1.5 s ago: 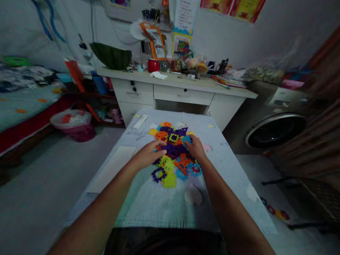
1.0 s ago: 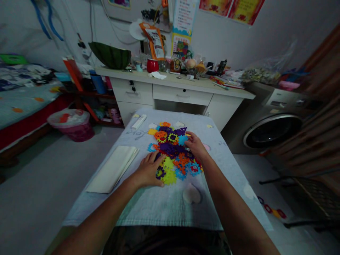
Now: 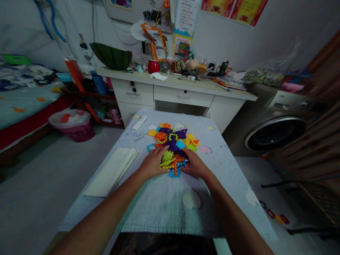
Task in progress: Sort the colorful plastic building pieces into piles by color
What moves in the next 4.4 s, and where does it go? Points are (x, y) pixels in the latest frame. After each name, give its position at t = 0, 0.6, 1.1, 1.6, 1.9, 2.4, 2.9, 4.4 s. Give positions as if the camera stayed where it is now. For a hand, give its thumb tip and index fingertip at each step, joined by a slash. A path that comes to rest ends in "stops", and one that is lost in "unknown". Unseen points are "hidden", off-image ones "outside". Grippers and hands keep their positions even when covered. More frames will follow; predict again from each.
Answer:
pile of colorful plastic building pieces: (173, 147) (175, 149) (173, 148) (172, 148) (173, 151) (174, 150) (176, 154) (178, 155)
left hand: (168, 170)/(169, 147) (171, 145)/(171, 136) (166, 155)/(160, 138) (166, 158)/(160, 140) (168, 153)/(163, 137) (169, 136)/(166, 126) (161, 132)/(163, 127) (175, 140)/(176, 134)
right hand: (182, 168)/(180, 149) (178, 146)/(176, 136) (183, 131)/(185, 129) unknown

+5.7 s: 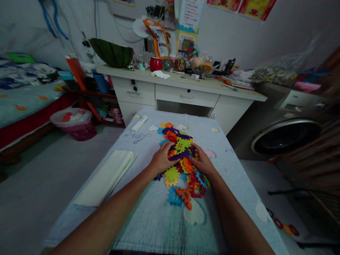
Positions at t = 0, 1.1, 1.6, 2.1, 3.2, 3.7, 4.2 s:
left hand: (179, 160)/(176, 144) (163, 139)/(160, 129) (173, 147)/(165, 127) (169, 132)/(167, 127) (181, 146)/(182, 144) (169, 199)/(171, 154) (179, 204)/(179, 165)
right hand: (190, 158)/(191, 144) (182, 135)/(184, 132) (175, 140)/(178, 133) (192, 138)/(192, 140) (192, 145)/(191, 141) (198, 180)/(199, 151) (189, 188)/(190, 161)

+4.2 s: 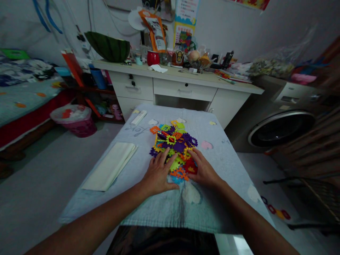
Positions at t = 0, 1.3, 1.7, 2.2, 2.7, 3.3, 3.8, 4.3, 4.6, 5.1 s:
pile of colorful plastic building pieces: (174, 149) (170, 139) (173, 140) (171, 140) stops
left hand: (177, 188)/(177, 154) (169, 141)/(156, 128) (175, 145)/(164, 127) (160, 134)/(158, 131) (158, 133)/(157, 130) (157, 132)/(157, 131) stops
right hand: (187, 174)/(188, 150) (178, 125)/(178, 120) (188, 132)/(187, 131) (191, 131)/(189, 131) (183, 135)/(181, 131) (189, 130)/(186, 131) (187, 133)/(184, 131) (191, 128)/(190, 129) (181, 118)/(180, 120) (175, 117)/(173, 125)

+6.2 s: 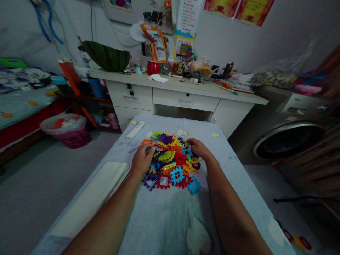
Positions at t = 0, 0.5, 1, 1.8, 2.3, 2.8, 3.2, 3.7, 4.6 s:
purple square frame piece: hidden hidden hidden (185, 141) (186, 140) (202, 143) (203, 144) (204, 136) (188, 131)
right hand: (193, 148)/(185, 142) (192, 148)/(185, 145) (186, 142)/(182, 140) (181, 145)/(180, 142) (191, 139)/(190, 138) (208, 143)/(204, 142) (201, 148)/(205, 141) (203, 140)/(206, 138) (191, 134)/(190, 132)

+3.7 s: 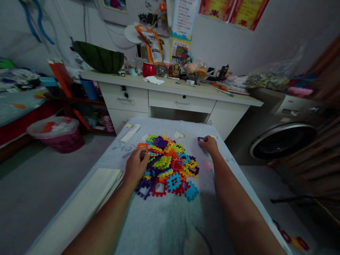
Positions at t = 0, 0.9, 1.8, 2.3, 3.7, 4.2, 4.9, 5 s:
purple square frame piece: (201, 139) (185, 133) stops
lime green square piece: hidden hidden (181, 144) (192, 141) (205, 134) stops
right hand: (200, 142)/(203, 141) (188, 137)/(187, 134) (186, 142)/(187, 141) (194, 137)/(194, 137) (206, 138)/(205, 135) (199, 140)/(199, 134) (179, 144)/(177, 138) (187, 140)/(187, 133)

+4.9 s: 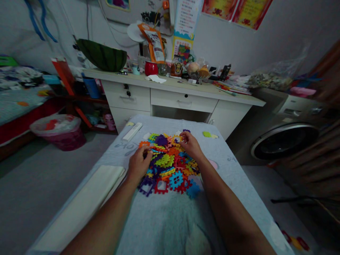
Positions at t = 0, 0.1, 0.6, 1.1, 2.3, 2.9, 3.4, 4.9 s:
yellow square frame piece: (181, 140) (183, 137) (211, 146) (211, 145) (209, 143) hidden hidden hidden
right hand: (181, 142)/(179, 136) (189, 138)/(189, 132) (218, 147)/(214, 145) (213, 150)/(211, 141) (210, 146)/(211, 143) (200, 137)/(202, 135) (201, 133)/(204, 131) unknown

